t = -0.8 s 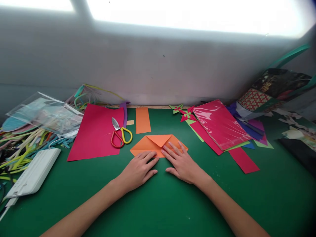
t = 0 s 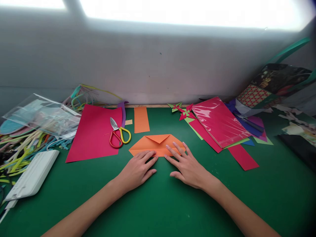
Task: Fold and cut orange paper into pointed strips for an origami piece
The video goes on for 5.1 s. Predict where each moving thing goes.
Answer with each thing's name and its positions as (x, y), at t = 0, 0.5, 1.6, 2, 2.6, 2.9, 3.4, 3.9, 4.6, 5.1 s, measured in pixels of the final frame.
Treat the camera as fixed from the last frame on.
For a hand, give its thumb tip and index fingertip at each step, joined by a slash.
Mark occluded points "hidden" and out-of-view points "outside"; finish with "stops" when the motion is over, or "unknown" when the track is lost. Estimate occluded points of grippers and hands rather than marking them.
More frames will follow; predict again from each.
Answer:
folded orange paper with pointed ends: (158, 146) (158, 146) (158, 146) (158, 146) (158, 145) (158, 146) (158, 147) (158, 147) (161, 156) (166, 161)
left hand: (155, 170)/(159, 158) (156, 170)/(159, 158) (156, 170)/(160, 158) (156, 170)/(160, 158) (155, 169)/(158, 157) (150, 167)/(155, 157) (134, 167)/(140, 158) (134, 159)/(139, 155) (157, 148)/(164, 145) (149, 165)/(158, 159)
right hand: (170, 173)/(164, 156) (182, 166)/(175, 156) (179, 174)/(172, 157) (192, 165)/(183, 153) (166, 174)/(161, 154) (166, 173)/(161, 154) unknown

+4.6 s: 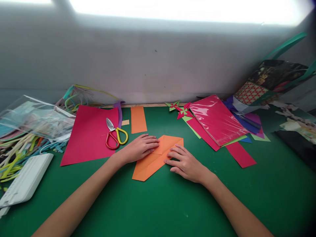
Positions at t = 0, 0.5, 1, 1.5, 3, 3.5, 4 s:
folded orange paper with pointed ends: (158, 156) (163, 162) (162, 154) (161, 151) (159, 153) stops
left hand: (154, 148)/(161, 145) (146, 165)/(155, 159) (156, 165)/(165, 164) (159, 164)/(165, 153) (152, 154)/(158, 148) (154, 160)/(159, 148) (154, 161)/(159, 147)
right hand: (171, 167)/(165, 162) (173, 159)/(168, 152) (170, 149)/(161, 144) (171, 152)/(164, 147) (163, 176)/(157, 157) stops

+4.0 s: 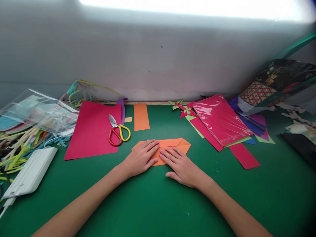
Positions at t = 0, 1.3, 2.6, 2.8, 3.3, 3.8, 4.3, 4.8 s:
left hand: (157, 159)/(162, 146) (157, 160)/(161, 146) (157, 160)/(160, 145) (157, 160)/(161, 145) (158, 157)/(162, 152) (157, 166)/(164, 161) (156, 162)/(162, 160) (159, 156)/(165, 154)
right hand: (165, 175)/(159, 155) (179, 182)/(171, 165) (188, 162)/(189, 165) (174, 162)/(175, 161) (169, 164)/(167, 162) (170, 164)/(167, 162) (173, 161)/(167, 160) (177, 156)/(168, 154)

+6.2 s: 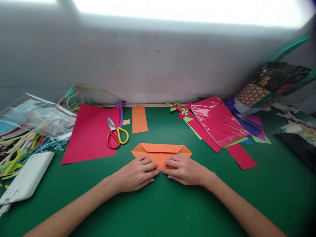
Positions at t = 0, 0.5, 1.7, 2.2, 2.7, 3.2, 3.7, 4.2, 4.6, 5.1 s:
left hand: (154, 180)/(161, 172) (156, 184)/(162, 174) (154, 179)/(162, 171) (158, 176)/(164, 166) (151, 178)/(158, 169) (143, 181)/(151, 171) (141, 181)/(150, 172) (148, 158)/(157, 154) (157, 149)/(163, 143) (159, 159)/(160, 150)
right hand: (169, 177)/(163, 172) (172, 174)/(168, 174) (188, 167)/(183, 168) (172, 169)/(165, 162) (172, 168)/(165, 162) (172, 168)/(165, 162) (173, 168)/(165, 162) (172, 165)/(167, 164) (170, 167)/(165, 163) (170, 163)/(165, 162)

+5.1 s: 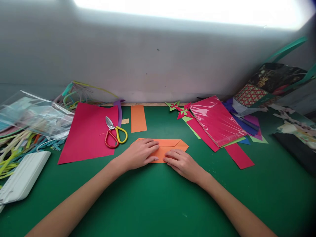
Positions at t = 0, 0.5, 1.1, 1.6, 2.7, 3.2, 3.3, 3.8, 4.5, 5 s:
left hand: (158, 158)/(159, 149) (158, 167)/(160, 151) (155, 155)/(161, 151) (158, 152)/(160, 149) (158, 161)/(161, 144) (158, 161)/(161, 144) (158, 161)/(161, 144) (158, 161)/(160, 159) (139, 171)/(146, 166) (137, 172)/(145, 166)
right hand: (169, 163)/(164, 161) (172, 160)/(167, 161) (175, 155)/(166, 153) (173, 153)/(165, 152) (176, 167)/(170, 165) (185, 166)/(180, 166) (183, 163)/(181, 166) (171, 167)/(165, 160) stops

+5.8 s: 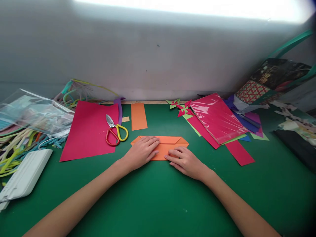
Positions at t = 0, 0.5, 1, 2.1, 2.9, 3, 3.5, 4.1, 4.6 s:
left hand: (158, 151)/(162, 142) (159, 157)/(162, 146) (160, 166)/(162, 146) (158, 158)/(160, 149) (158, 147)/(159, 146) (158, 147)/(159, 146) (160, 152)/(160, 147) (159, 161)/(160, 146) (159, 160)/(160, 146)
right hand: (172, 164)/(165, 158) (170, 160)/(165, 158) (171, 159)/(165, 158) (175, 155)/(169, 155) (173, 157)/(165, 157) (173, 159)/(165, 157) (170, 162)/(167, 162) stops

